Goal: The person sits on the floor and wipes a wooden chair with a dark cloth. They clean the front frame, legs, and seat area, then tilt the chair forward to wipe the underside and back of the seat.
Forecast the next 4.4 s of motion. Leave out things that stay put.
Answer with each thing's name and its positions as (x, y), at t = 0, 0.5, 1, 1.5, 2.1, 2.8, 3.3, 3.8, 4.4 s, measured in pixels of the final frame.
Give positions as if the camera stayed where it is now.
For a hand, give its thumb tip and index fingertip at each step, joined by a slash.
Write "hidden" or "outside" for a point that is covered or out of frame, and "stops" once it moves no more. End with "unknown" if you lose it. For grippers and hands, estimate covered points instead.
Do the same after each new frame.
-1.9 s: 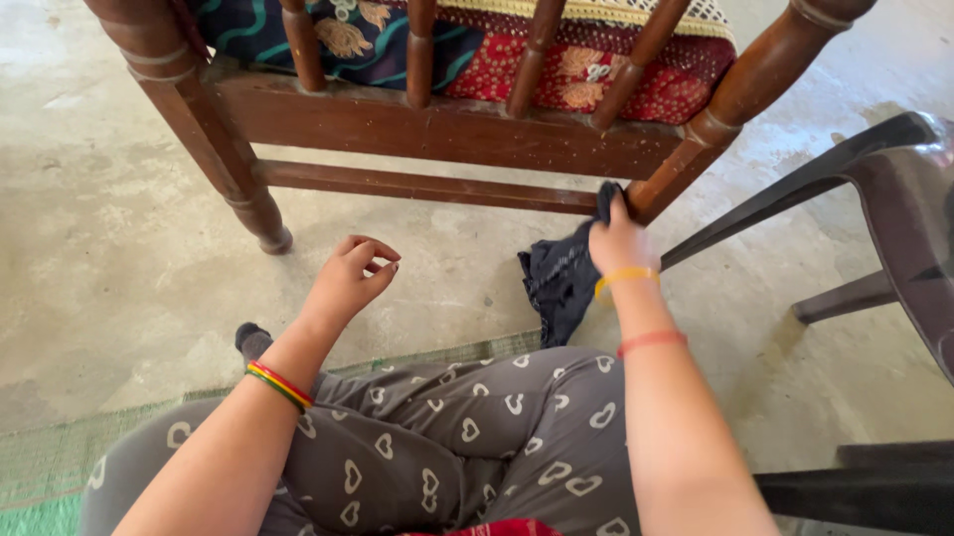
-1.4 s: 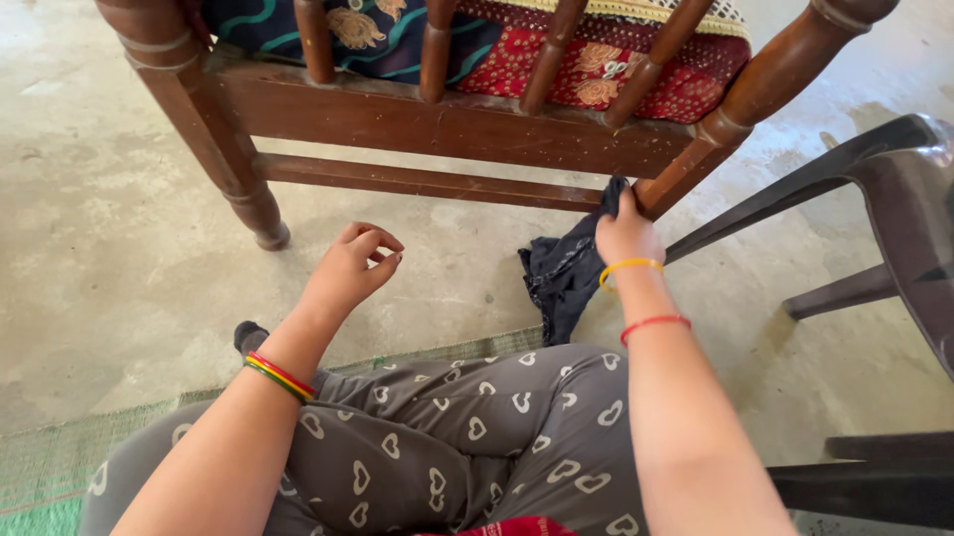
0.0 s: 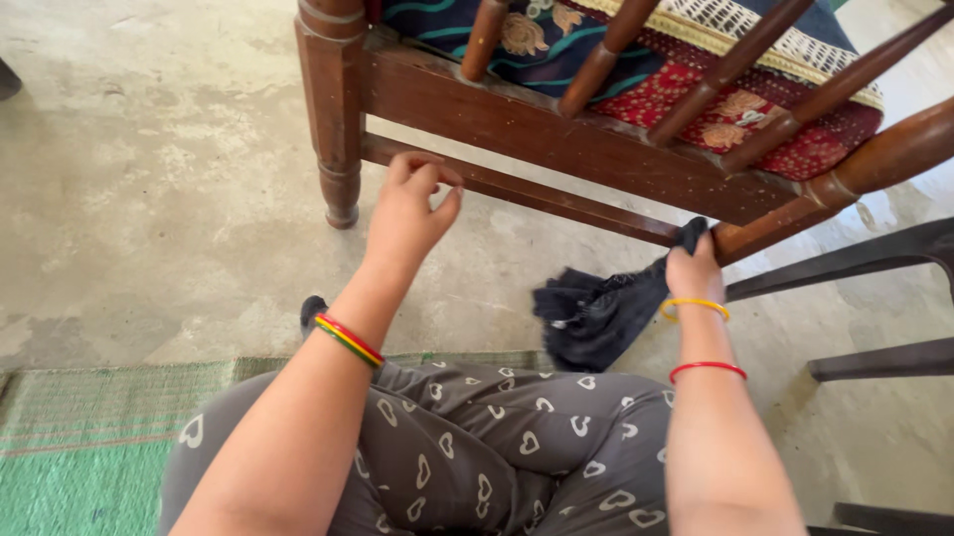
dark cloth: (604, 310) (441, 270) (591, 318) (416, 275) (433, 306) (529, 223) (675, 251) (732, 182) (807, 234)
left hand: (459, 193)/(456, 183) (431, 195)/(426, 184) (444, 175)/(439, 166) (412, 178)/(403, 172) (413, 153)/(406, 149) (485, 232)/(484, 227) (666, 235)/(671, 198) (656, 216)/(648, 206) (690, 173)/(684, 150)
right hand: (674, 247)/(697, 219) (481, 212)/(482, 162) (609, 240)/(635, 202) (445, 215)/(442, 161) (385, 194)/(387, 179) (589, 226)/(597, 193) (688, 245)/(753, 189) (733, 213)/(739, 172) (865, 199)/(884, 151)

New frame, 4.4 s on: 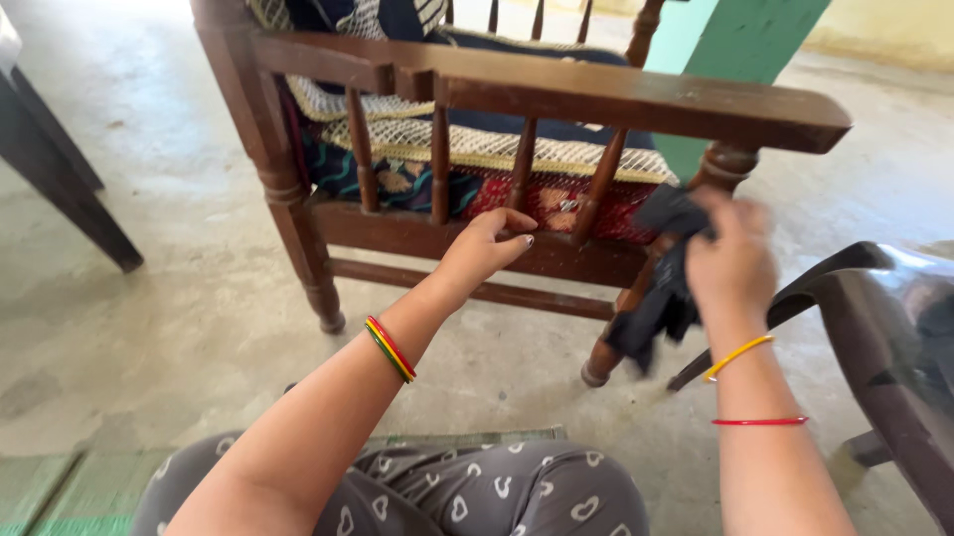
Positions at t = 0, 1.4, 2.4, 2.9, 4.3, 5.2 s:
dark cloth: (666, 275) (558, 158) (762, 156) (603, 164) (583, 130) (457, 221)
wooden armchair with cushions: (492, 171) (484, 154) (529, 129) (541, 124) (571, 101) (583, 137)
left hand: (529, 238)/(529, 223) (428, 65)/(406, 83) (508, 76)/(472, 102) outside (545, 99)/(530, 85) (426, 167)/(431, 171)
right hand: (704, 240)/(699, 199) (571, 86)/(590, 98) (809, 74)/(819, 89) (671, 90)/(689, 88) (606, 92)/(632, 69) (608, 134)/(676, 88)

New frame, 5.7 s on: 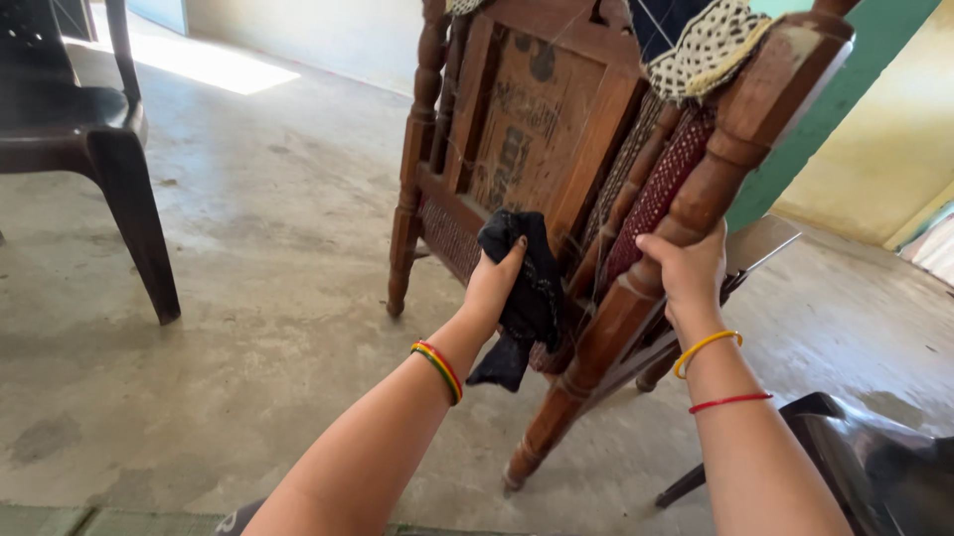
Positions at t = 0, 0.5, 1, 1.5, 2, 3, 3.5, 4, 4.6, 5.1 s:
dark cloth: (528, 290) (558, 317) (599, 329) (533, 308) (553, 206) (589, 122) (589, 134) (549, 259) (581, 266) (636, 271)
wooden armchair with cushions: (596, 223) (604, 254) (603, 240) (597, 239) (580, 241) stops
left hand: (522, 238)/(509, 233) (562, 288)/(546, 278) (611, 334)/(588, 294) (541, 270)/(533, 253) (505, 159)/(529, 173) (463, 179)/(481, 189) (480, 203)/(482, 205) (479, 227)/(480, 229) (485, 260)/(488, 262) (504, 269)/(507, 272)
right hand: (646, 236)/(698, 198) (669, 303)/(742, 288) (675, 330)/(780, 317) (678, 325)/(752, 305) (588, 190)/(558, 132) (593, 155)/(584, 171) (596, 163)/(585, 165) (568, 258)/(554, 267) (575, 292)/(574, 290) (636, 310)/(636, 313)

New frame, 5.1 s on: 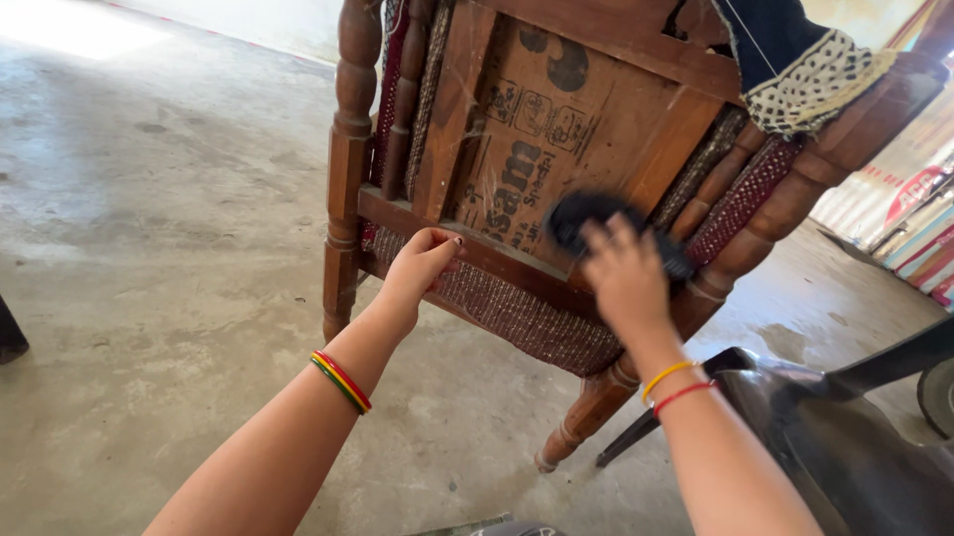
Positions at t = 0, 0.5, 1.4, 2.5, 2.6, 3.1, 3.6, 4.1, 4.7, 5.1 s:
dark cloth: (596, 226) (693, 185) (637, 329) (722, 146) (661, 214) (627, 201) (568, 347) (612, 174) (523, 338) (500, 348)
left hand: (457, 241)/(459, 243) (500, 252)/(504, 254) (533, 259)/(534, 261) (514, 264)/(514, 268) (510, 269)/(511, 271) (469, 270)/(471, 272) (440, 278)/(441, 281) (433, 280)/(437, 283) (462, 288)/(458, 272) (483, 346)/(479, 298)
right hand: (600, 267)/(600, 271) (689, 220)/(694, 197) (640, 355)/(638, 356) (734, 168)/(745, 131) (640, 229)/(670, 212) (676, 206)/(661, 194) (566, 359)/(553, 352) (608, 197)/(615, 170) (549, 322)/(527, 304) (513, 303)/(509, 273)

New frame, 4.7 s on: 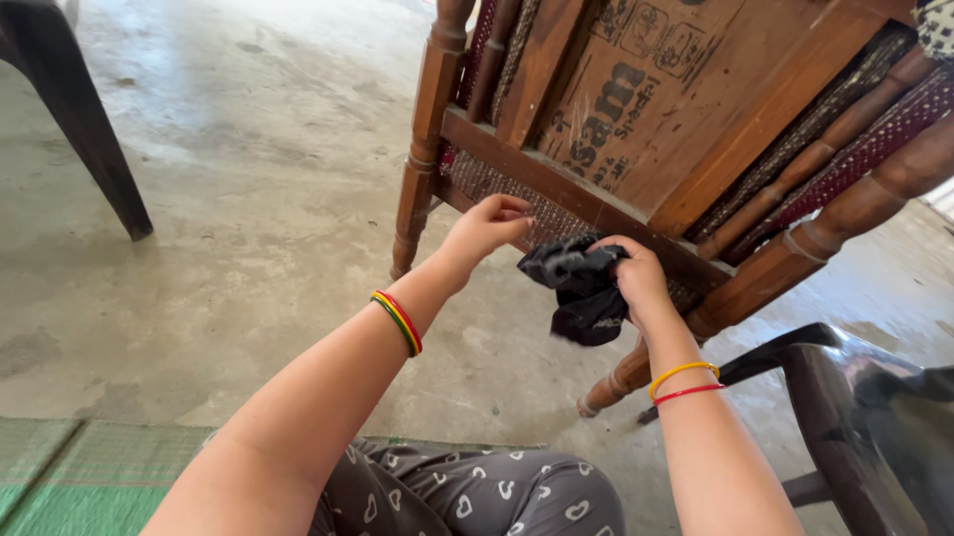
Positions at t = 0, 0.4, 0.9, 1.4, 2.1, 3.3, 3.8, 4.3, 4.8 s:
dark cloth: (581, 286) (559, 289) (553, 193) (647, 15) (509, 110) (471, 113) (499, 172) (550, 247) (491, 218)
left hand: (530, 223)/(527, 208) (544, 282)/(545, 236) (546, 246)/(534, 174) (482, 178)/(467, 131) (451, 159)/(427, 115) (440, 234)/(411, 202) (437, 242)/(409, 207) (429, 235)/(401, 205) (426, 237)/(401, 208)
right hand: (611, 274)/(591, 252) (578, 247)/(578, 217) (541, 204)/(557, 181) (623, 43)/(645, 1) (513, 114)/(486, 104) (480, 124)/(459, 121) (515, 191)/(495, 187) (562, 269)/(538, 257) (495, 242)/(485, 234)

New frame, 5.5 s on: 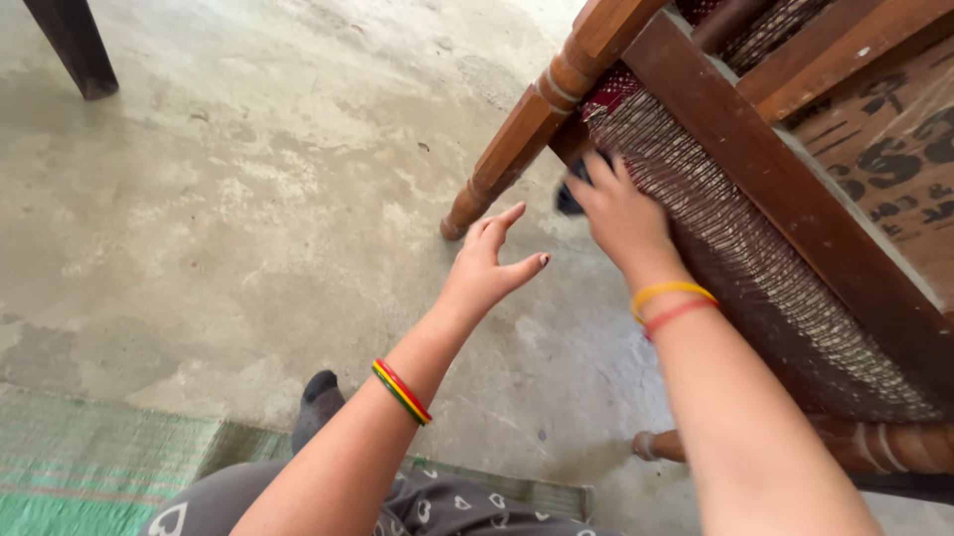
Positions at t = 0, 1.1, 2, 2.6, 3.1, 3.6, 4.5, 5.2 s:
dark cloth: (578, 182) (671, 197) (498, 213) (528, 164) (734, 107) (883, 261) (908, 246) outside
left hand: (542, 257)/(518, 200) (511, 227)/(482, 177) (481, 209)/(448, 164) (478, 206)/(447, 165) (510, 198)/(482, 154) (700, 271)/(688, 180) (830, 313)/(822, 227) outside
right hand: (597, 205)/(574, 188) (664, 244)/(640, 225) (476, 230)/(485, 210) (512, 197)/(521, 158) (714, 167)/(682, 125) (885, 298)/(899, 232) (922, 282)/(912, 231) outside

